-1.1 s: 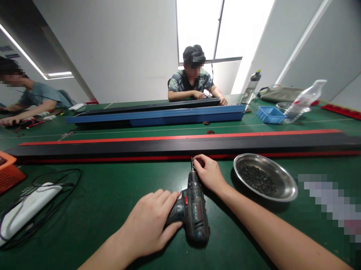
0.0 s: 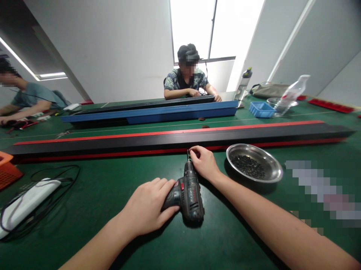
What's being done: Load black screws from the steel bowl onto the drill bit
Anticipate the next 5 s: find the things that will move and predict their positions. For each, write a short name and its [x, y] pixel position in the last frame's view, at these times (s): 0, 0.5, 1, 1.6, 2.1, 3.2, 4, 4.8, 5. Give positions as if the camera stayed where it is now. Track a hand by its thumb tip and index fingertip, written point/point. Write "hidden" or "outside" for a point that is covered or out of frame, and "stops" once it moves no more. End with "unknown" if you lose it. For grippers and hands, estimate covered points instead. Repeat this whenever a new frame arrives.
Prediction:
dark cordless drill: [189, 194] [189, 195] [190, 195] [190, 200] [190, 200] [190, 206] stops
left hand: [176, 205]/[178, 186] [175, 205]/[177, 190] [174, 207]/[177, 189] [175, 211]/[178, 192] [175, 213]/[178, 194] [174, 223]/[177, 203] [175, 222]/[177, 203] stops
right hand: [191, 152]/[188, 152] [228, 144]/[232, 152] [230, 152]/[234, 160] [237, 164]/[239, 169] [238, 157]/[238, 162] [193, 148]/[193, 153] [189, 151]/[189, 155] stops

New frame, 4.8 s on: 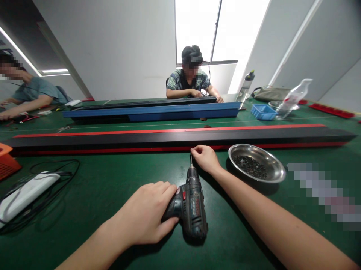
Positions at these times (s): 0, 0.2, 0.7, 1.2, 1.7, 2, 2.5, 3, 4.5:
dark cordless drill: [191, 204] [191, 205] [191, 204] [191, 204] [191, 204] [191, 204] [191, 204] [194, 195] [193, 190]
left hand: [176, 218]/[179, 199] [176, 217]/[179, 198] [175, 217]/[179, 197] [176, 218]/[179, 199] [176, 218]/[179, 199] [176, 217]/[179, 199] [176, 217]/[179, 197] [180, 208]/[181, 187] [181, 204]/[179, 187]
right hand: [192, 150]/[191, 154] [192, 150]/[190, 154] [192, 150]/[190, 154] [192, 149]/[191, 155] [195, 142]/[191, 151] [196, 141]/[190, 151] [195, 141]/[189, 153] [197, 141]/[191, 149] [194, 143]/[190, 151]

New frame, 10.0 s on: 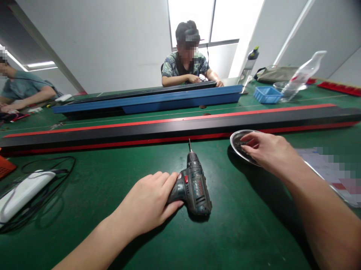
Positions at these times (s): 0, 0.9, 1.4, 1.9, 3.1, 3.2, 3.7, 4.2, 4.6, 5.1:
right hand: [243, 147]/[241, 144] [237, 147]/[247, 156] [237, 147]/[247, 159] [236, 147]/[246, 159] [236, 146]/[245, 155] [237, 148]/[245, 154] [249, 150]/[242, 146] [245, 151]/[241, 148] [242, 148]/[241, 149] [243, 148]/[241, 150]

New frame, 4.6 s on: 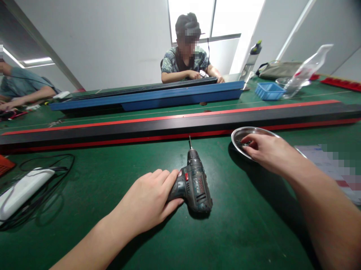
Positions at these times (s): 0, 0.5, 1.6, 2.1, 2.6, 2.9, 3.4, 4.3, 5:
dark cordless drill: [195, 183] [194, 183] [194, 183] [194, 197] [194, 198] [194, 197] [194, 198] [194, 197] [194, 181]
small black screw: hidden hidden hidden [192, 144] [191, 141] [192, 140] [191, 141] [192, 142] [189, 137]
left hand: [179, 197]/[179, 175] [178, 197]/[179, 174] [178, 197]/[179, 175] [175, 210]/[179, 192] [176, 213]/[178, 196] [176, 211]/[179, 195] [175, 213]/[179, 195] [176, 211]/[180, 194] [179, 194]/[180, 173]
right hand: [244, 146]/[242, 146] [244, 145]/[242, 147] [241, 140]/[239, 140] [193, 143]/[194, 146] [191, 139]/[191, 141] [191, 138]/[191, 141] [191, 139]/[190, 142] [195, 132]/[191, 141] [195, 133]/[191, 140]

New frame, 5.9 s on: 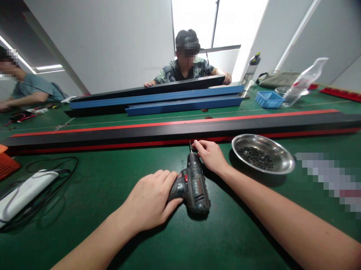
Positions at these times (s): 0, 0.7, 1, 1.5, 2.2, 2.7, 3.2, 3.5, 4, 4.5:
left hand: [179, 197]/[179, 181] [180, 197]/[179, 181] [178, 198]/[179, 180] [179, 205]/[181, 184] stops
right hand: [194, 141]/[191, 148] [193, 142]/[191, 149] [195, 142]/[192, 148] [243, 132]/[241, 142] [243, 148]/[247, 158] [241, 149]/[246, 160] [239, 149]/[247, 160] [245, 153]/[245, 154] [247, 154]/[243, 151] [243, 150]/[243, 151]

